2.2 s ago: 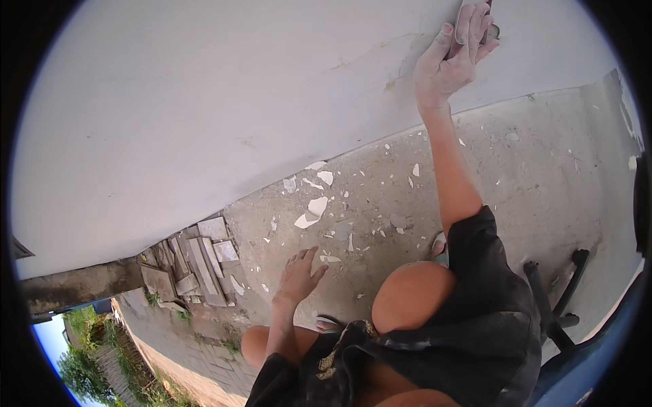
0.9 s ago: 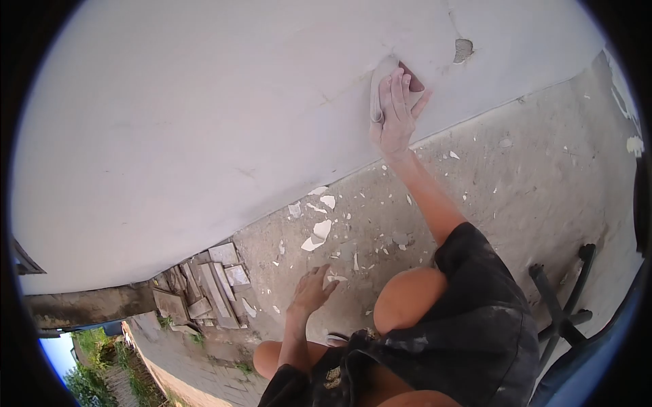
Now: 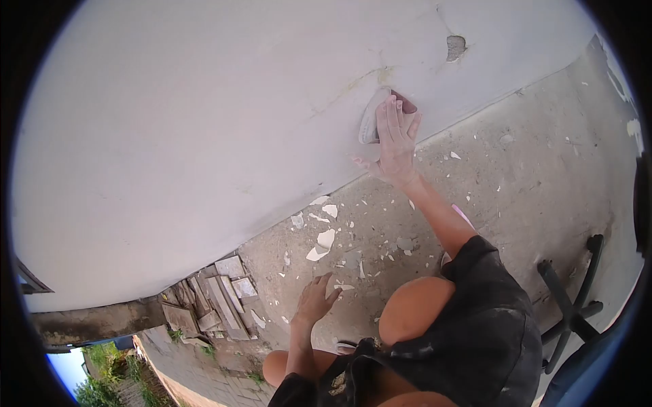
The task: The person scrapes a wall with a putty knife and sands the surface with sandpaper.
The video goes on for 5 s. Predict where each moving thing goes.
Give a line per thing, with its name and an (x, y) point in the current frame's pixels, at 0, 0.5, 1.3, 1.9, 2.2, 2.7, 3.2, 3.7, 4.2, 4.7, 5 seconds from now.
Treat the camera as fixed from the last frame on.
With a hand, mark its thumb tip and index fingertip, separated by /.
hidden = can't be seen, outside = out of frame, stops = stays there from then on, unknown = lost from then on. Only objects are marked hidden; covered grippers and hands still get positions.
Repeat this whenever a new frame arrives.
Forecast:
maroon sandpaper sheet: (385, 113) (383, 101) (407, 176) (450, 268) (450, 268) (450, 268) (422, 240) (507, 92) (375, 131) (377, 120) (381, 117)
left hand: (340, 290)/(330, 272) (340, 296)/(329, 278) (341, 299)/(331, 281) (419, 268)/(407, 243) (431, 280)/(428, 256) (403, 256)/(404, 238) (469, 215)/(469, 173) (327, 307)/(322, 286) (328, 301)/(320, 281) (322, 291)/(312, 270) (319, 294)/(308, 275)
right hand: (345, 157)/(382, 95) (339, 156)/(374, 92) (354, 165)/(383, 106) (394, 172)/(392, 165) (431, 235)/(434, 216) (454, 256)/(457, 242) (441, 203)/(434, 206) (533, 103)/(521, 83) (361, 147)/(349, 129) (371, 124)/(378, 90) (380, 116)/(385, 80)

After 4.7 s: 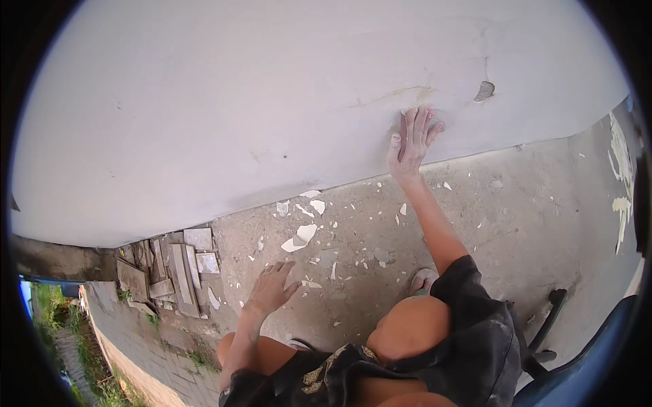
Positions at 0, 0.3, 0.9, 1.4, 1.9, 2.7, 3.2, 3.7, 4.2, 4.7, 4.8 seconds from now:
maroon sandpaper sheet: (416, 126) (423, 124) (431, 36) (442, 67) (434, 107) (440, 108) (372, 117) (345, 128) (339, 136) (409, 114) (441, 106)
left hand: (298, 280)/(292, 257) (294, 282)/(287, 261) (285, 289)/(279, 283) (290, 289)/(285, 273) (290, 277)/(285, 261) (289, 274)/(284, 258) (289, 278)/(284, 264) (288, 282)/(281, 264) (283, 289)/(277, 270) (285, 287)/(277, 267) (288, 290)/(282, 270)
right hand: (394, 132)/(410, 106) (406, 127)/(420, 99) (407, 50)/(450, 16) (409, 62)/(457, 30) (401, 114)/(426, 84) (393, 121)/(402, 97) (336, 133)/(325, 110) (322, 138)/(314, 116) (325, 145)/(315, 127) (400, 108)/(417, 86) (437, 99)/(459, 88)

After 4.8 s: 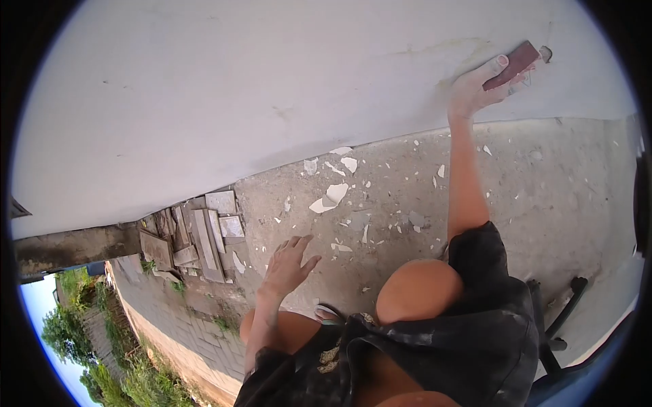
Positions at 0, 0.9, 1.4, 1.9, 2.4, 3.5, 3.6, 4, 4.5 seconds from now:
maroon sandpaper sheet: (513, 65) (462, 57) (477, 55) (346, 35) (212, 3) (280, 89) (299, 143) (266, 95) (280, 114)
left hand: (318, 259)/(312, 237) (318, 265)/(311, 243) (318, 266)/(312, 243) (306, 269)/(298, 248) (288, 311)/(279, 287) (269, 316)/(259, 290) stops
right hand: (497, 56)/(517, 48) (427, 57)/(437, 29) (435, 54)/(452, 31) (312, 65)/(303, 33) (228, 36)/(202, 8) (274, 108)/(274, 82) (301, 153)/(289, 138) (264, 120)/(267, 94) (278, 134)/(274, 110)

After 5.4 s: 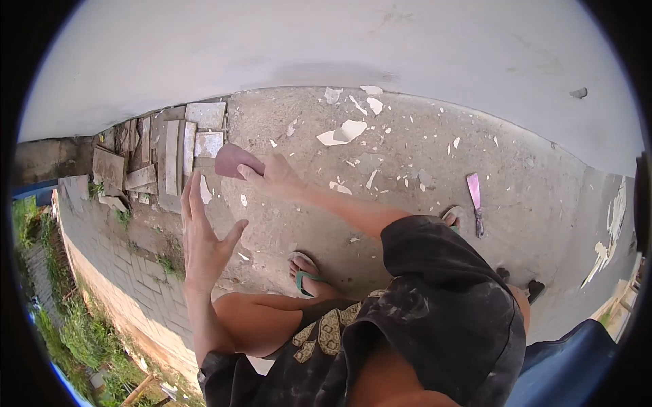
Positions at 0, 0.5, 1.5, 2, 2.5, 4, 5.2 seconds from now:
maroon sandpaper sheet: (237, 163) (194, 143) (216, 97) (177, 128) (194, 125) (206, 131) (194, 153)
pink-bladed putty knife: (476, 201) (476, 201) (475, 194) (379, 111) (380, 107) (383, 103) (412, 91)
left hand: (242, 222)/(204, 171) (194, 139)/(193, 130) (202, 107)/(208, 95) (166, 143)/(171, 129) (184, 136)/(186, 125) (194, 138)/(199, 129) (176, 139)/(178, 133)
right hand: (248, 174)/(249, 170) (199, 115)/(200, 119) (472, 202)/(481, 195) (383, 115)/(378, 110) (384, 109)/(384, 104) (384, 104)/(388, 96) (419, 96)/(417, 84)

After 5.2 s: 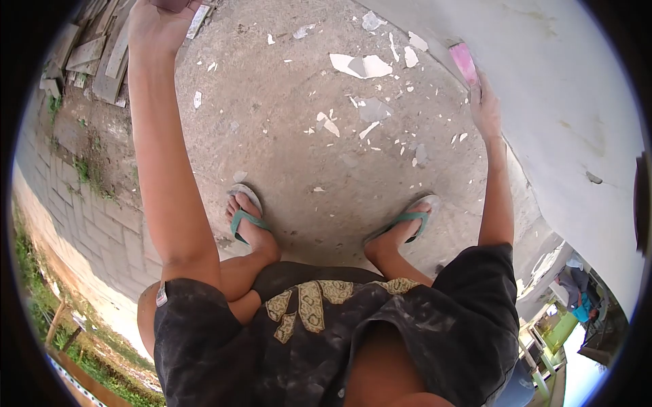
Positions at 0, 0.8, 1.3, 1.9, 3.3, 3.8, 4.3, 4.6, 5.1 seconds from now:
maroon sandpaper sheet: (171, 4) outside hidden hidden outside outside outside stops
pink-bladed putty knife: (468, 71) (464, 64) (463, 56) (474, 60) (427, 62) (430, 59) (434, 60) (446, 82) (434, 71)
right hand: (474, 81)/(475, 69) (471, 72)/(472, 62) (473, 73)/(474, 59) (479, 75)/(482, 63) (438, 56)/(423, 59) (440, 53)/(426, 58) (442, 53)/(429, 58) (459, 77)/(445, 80) (447, 66)/(430, 71)

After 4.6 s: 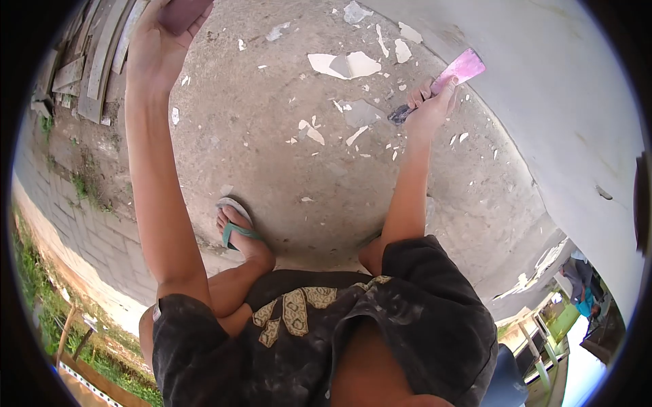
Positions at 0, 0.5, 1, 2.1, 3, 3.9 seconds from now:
maroon sandpaper sheet: (183, 13) (179, 14) (188, 9) (405, 100) (441, 39) (478, 76)
pink-bladed putty knife: (442, 83) (428, 69) (432, 66) (359, 131) (124, 237) (213, 215)
left hand: outside outside outside (363, 81)/(385, 106) (99, 216)/(115, 201) (194, 193)/(213, 198)
right hand: (458, 78)/(441, 81) (443, 64)/(423, 69) (448, 59)/(428, 65) (420, 118)/(418, 102) (445, 55)/(420, 23) (481, 96)/(465, 68)

